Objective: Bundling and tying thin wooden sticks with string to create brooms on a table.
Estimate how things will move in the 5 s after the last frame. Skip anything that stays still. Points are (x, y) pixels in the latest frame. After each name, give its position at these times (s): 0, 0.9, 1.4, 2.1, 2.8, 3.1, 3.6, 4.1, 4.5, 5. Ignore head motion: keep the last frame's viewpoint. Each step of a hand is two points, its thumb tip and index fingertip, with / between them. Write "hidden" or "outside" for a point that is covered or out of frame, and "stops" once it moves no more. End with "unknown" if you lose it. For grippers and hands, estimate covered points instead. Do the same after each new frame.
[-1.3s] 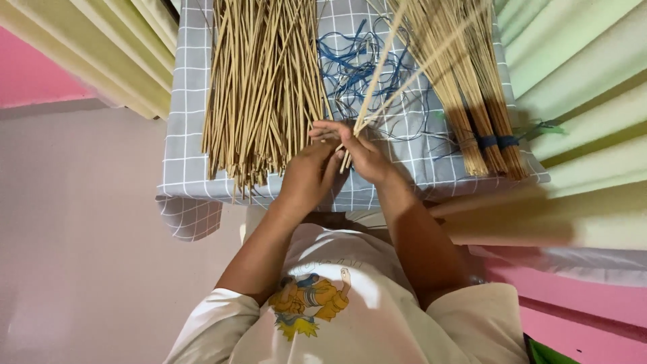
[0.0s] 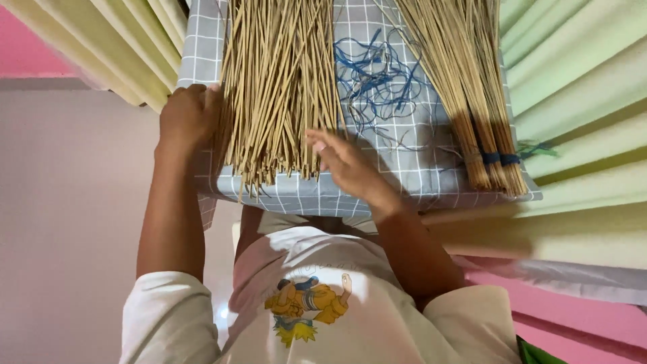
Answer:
pile of loose wooden sticks: (280, 89) (270, 92) (283, 91) (295, 86) stops
stick bundle with loose-ended blue knot: hidden hidden hidden hidden hidden hidden (497, 90) (487, 94) (395, 86) (320, 88)
stick bundle with blue band: (490, 96) (490, 96) (490, 96) (490, 96) (488, 89) (515, 88) (505, 96) (501, 100) (506, 104) (506, 104)
left hand: (220, 89)/(210, 95) (231, 82)/(224, 104) (241, 86)/(235, 96) (158, 63)/(152, 43) (347, 86)/(353, 65) (305, 172)/(311, 166) (322, 201)/(331, 198) (340, 212)/(345, 222) (384, 162)/(383, 131) (327, 158)/(333, 136)
right hand: (323, 143)/(308, 131) (324, 122)/(330, 98) (330, 131)/(324, 104) (506, 144)/(516, 155) (493, 144)/(494, 148) (499, 140)/(496, 142) (496, 139)/(496, 138) (485, 138)/(485, 136) (394, 133)/(392, 134) (433, 142)/(445, 121)

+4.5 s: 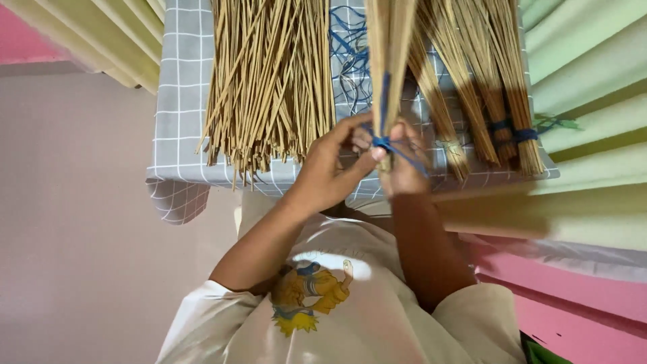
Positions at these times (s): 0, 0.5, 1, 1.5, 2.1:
stick bundle with loose-ended blue knot: (389, 66) (306, 72) (295, 69) (297, 65) (342, 55)
stick bundle with pale tie: (429, 83) (429, 83) (465, 83) (465, 78) (463, 78)
tied stick bundle: (464, 81) (464, 81) (484, 78) stops
left hand: (379, 153)/(376, 118) (319, 149)/(323, 125) (302, 150)/(302, 120) (310, 147)/(307, 118) (342, 127)/(327, 88)
right hand: (390, 119)/(388, 120) (434, 126)/(447, 103) (482, 121)/(495, 102) (489, 124)/(507, 105) (337, 148)/(352, 105)

